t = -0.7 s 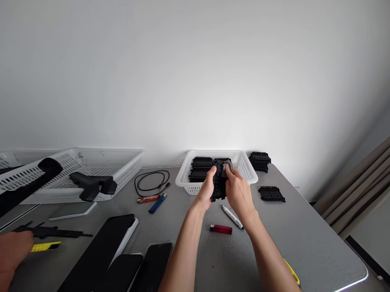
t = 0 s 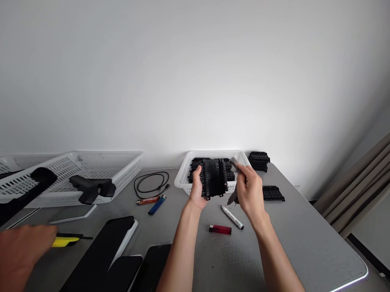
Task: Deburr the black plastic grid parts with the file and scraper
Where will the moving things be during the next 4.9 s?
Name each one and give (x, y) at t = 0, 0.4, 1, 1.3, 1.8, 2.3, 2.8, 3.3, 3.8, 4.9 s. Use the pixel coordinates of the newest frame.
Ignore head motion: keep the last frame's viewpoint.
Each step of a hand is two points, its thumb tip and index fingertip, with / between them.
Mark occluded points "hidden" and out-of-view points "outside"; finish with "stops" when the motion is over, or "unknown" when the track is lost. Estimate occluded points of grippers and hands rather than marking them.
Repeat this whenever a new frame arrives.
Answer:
black plastic grid part: (213, 178) (212, 181) (212, 177) (213, 183) (209, 177) (212, 188) (203, 175) (215, 179) stops
gray sandpaper strip: (234, 185) (217, 169) (229, 194) (217, 191) (228, 214) (211, 171) (227, 193) (225, 179) (231, 167) (237, 176)
left hand: (202, 166)/(215, 167) (204, 167)/(217, 167) (201, 165)/(214, 165) (209, 167)/(223, 166) (193, 164)/(214, 165) (207, 167)/(220, 170) (189, 164)/(208, 165) (215, 167)/(211, 164) (216, 168)/(213, 165) (213, 168)/(212, 167)
right hand: (240, 175)/(231, 167) (222, 186)/(216, 171) (236, 177)/(225, 174) (222, 181)/(210, 170) (223, 188)/(212, 195) (219, 185)/(208, 169) (231, 181)/(217, 170) (227, 173)/(223, 164) (234, 170)/(227, 166) (239, 170)/(235, 157)

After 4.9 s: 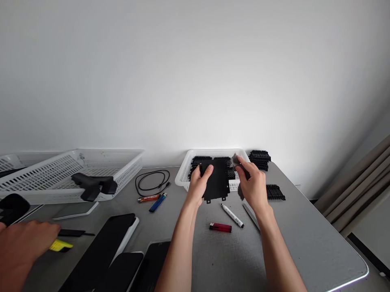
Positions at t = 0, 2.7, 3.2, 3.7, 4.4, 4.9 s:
black plastic grid part: (215, 179) (218, 180) (217, 178) (220, 181) (217, 169) (215, 161)
gray sandpaper strip: (238, 174) (233, 183) (214, 176) (235, 185) (228, 198) (226, 186)
left hand: (213, 166)/(213, 165) (198, 164)/(206, 162) (194, 164)/(215, 162) (198, 165)/(217, 165) unknown
right hand: (239, 168)/(236, 155) (234, 170)/(227, 162) (218, 186)/(204, 184) (235, 173)/(226, 167) (224, 195)/(211, 197) (231, 169)/(230, 167)

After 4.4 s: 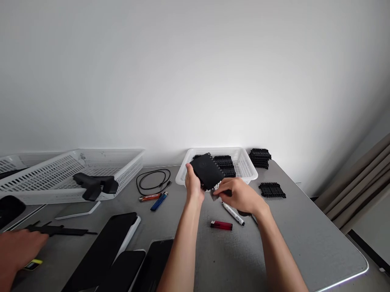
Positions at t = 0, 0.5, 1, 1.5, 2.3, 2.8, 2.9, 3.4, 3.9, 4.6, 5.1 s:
black plastic grid part: (218, 168) (216, 159) (222, 167) (218, 174) (206, 170) (207, 167) (209, 167) (213, 169) (220, 167) (218, 159) (214, 158)
gray sandpaper strip: (229, 197) (227, 185) (235, 183) (234, 166) (220, 173) (244, 199) (247, 194) (230, 236) stops
white marker pen: (233, 213) (233, 213) (233, 213) (233, 213) (233, 213) (233, 213) (233, 213) (233, 213) (233, 213) (233, 213) (235, 193)
right hand: (224, 193)/(211, 195) (232, 167)/(231, 165) (238, 164)/(235, 159) (239, 166)/(232, 156) (226, 176)/(216, 170) (238, 174)/(230, 178) (242, 170)/(234, 170) (225, 199)/(217, 205) (232, 169)/(230, 165) (229, 204)/(233, 197) (232, 192)/(235, 197)

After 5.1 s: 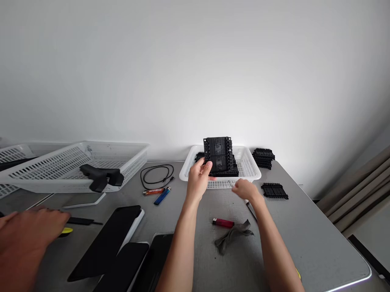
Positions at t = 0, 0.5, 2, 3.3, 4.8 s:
black plastic grid part: (218, 155) (217, 154) (228, 156) (229, 158) (233, 162)
white marker pen: (239, 191) (246, 166) (248, 167) (249, 177) (268, 171)
left hand: (212, 161)/(212, 158) (213, 160)/(212, 157) (222, 163)/(223, 157) (224, 165)/(225, 160) (225, 166)/(224, 170)
right hand: (235, 191)/(237, 195) (250, 163)/(247, 167) (231, 168)/(230, 173) (236, 170)/(234, 168) (258, 168)/(257, 155)

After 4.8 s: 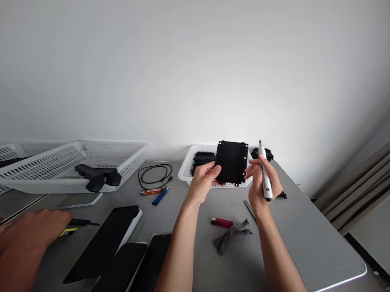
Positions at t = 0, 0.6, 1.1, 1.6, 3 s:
black plastic grid part: (232, 162) (197, 151) (214, 168) (225, 170) (224, 168)
white marker pen: (265, 171) (232, 204) (233, 215) stops
left hand: (224, 166)/(223, 170) (191, 157)/(193, 159) (207, 165)/(206, 171) (221, 165)/(217, 159) (192, 156)/(198, 156)
right hand: (256, 168)/(255, 155) (235, 210)/(230, 199) (241, 194)/(235, 189) (236, 166)/(238, 169) (225, 168)/(221, 165)

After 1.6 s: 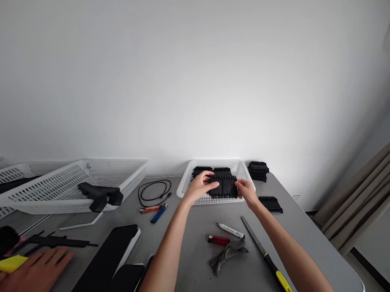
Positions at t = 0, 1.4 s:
left hand: (218, 182)/(215, 176) (192, 172)/(198, 172)
right hand: (233, 182)/(235, 185) (223, 184)/(219, 181)

